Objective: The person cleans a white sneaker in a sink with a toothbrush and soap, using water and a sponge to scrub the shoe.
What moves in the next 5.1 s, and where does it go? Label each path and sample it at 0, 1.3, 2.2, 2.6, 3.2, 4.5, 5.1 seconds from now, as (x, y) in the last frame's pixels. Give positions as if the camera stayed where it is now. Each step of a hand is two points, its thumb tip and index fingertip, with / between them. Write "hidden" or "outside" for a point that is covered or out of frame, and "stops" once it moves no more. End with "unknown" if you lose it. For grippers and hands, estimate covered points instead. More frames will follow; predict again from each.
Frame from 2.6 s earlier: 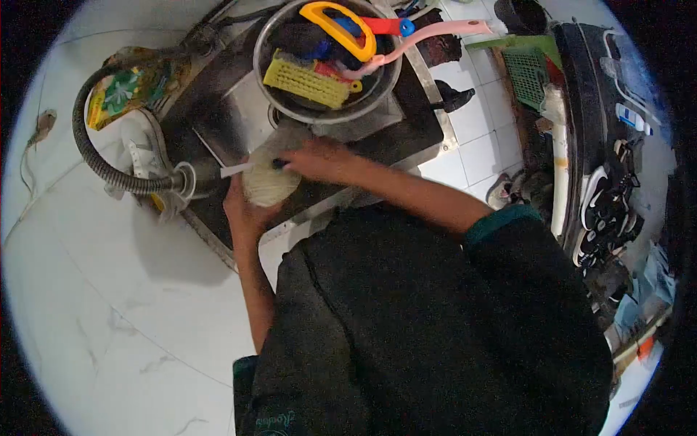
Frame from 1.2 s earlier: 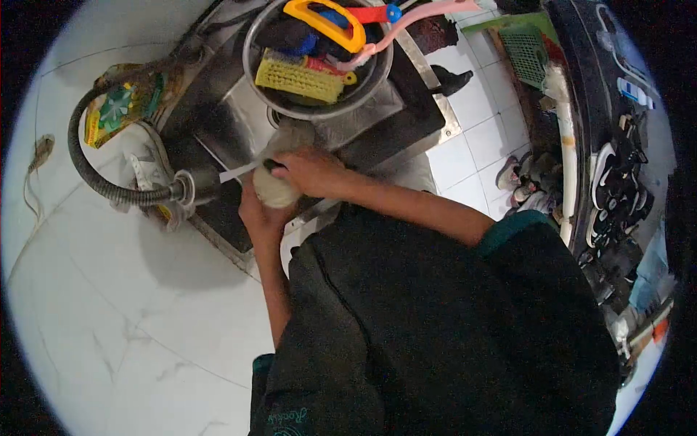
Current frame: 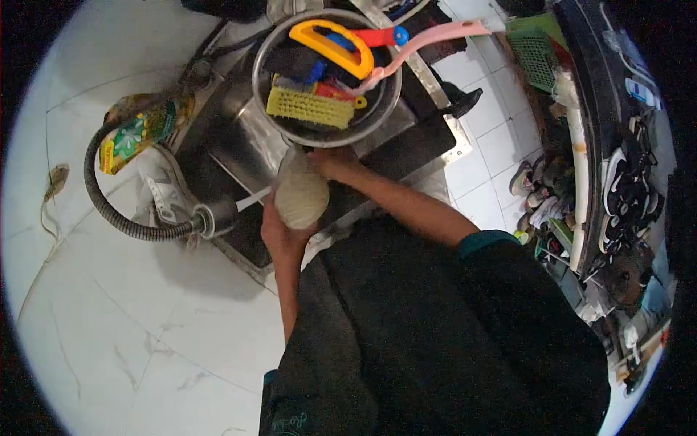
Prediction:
white and grey sneaker: (301, 187) (274, 174) (282, 196) (274, 194) (285, 200) (298, 185) (302, 185)
black cleaning toothbrush: (311, 152) (309, 148) (320, 155) (334, 145) (335, 153) (316, 176) (345, 154)
left hand: (317, 212)/(274, 184) (283, 223)/(291, 191) (304, 221)/(278, 196) (307, 221)/(283, 195) (305, 233)/(270, 203) (306, 201)/(264, 171) (273, 210)/(268, 187)
right hand: (309, 153)/(312, 135) (303, 159)/(313, 146) (311, 164)/(324, 156) (325, 155)/(339, 149) (325, 161)/(337, 158) (311, 184)/(319, 168) (349, 163)/(345, 139)

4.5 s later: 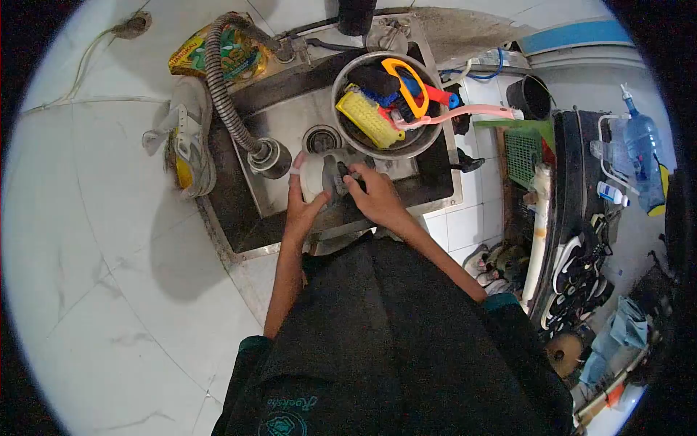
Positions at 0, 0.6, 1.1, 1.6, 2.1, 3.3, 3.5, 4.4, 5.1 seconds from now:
white and grey sneaker: (330, 177) (322, 183) (302, 187) (279, 198) (266, 191) (277, 185) (283, 184) (268, 194) (248, 198)
black cleaning toothbrush: (351, 174) (392, 162) (416, 154) (438, 147) stops
left hand: (331, 193)/(304, 153) (291, 192)/(286, 174) (270, 214)/(264, 178) (262, 226)/(253, 189) (238, 222)/(230, 192) (252, 198)/(245, 172) (245, 200)/(244, 176) (236, 217)/(231, 186) (215, 236)/(210, 189)
right hand: (346, 178)/(352, 171) (393, 169)/(396, 152) (415, 138)/(414, 124) (288, 204)/(302, 165) (288, 183)/(292, 172) (278, 161)/(287, 162) (254, 191)/(268, 176) (317, 169)/(324, 158) (293, 175)/(298, 170)

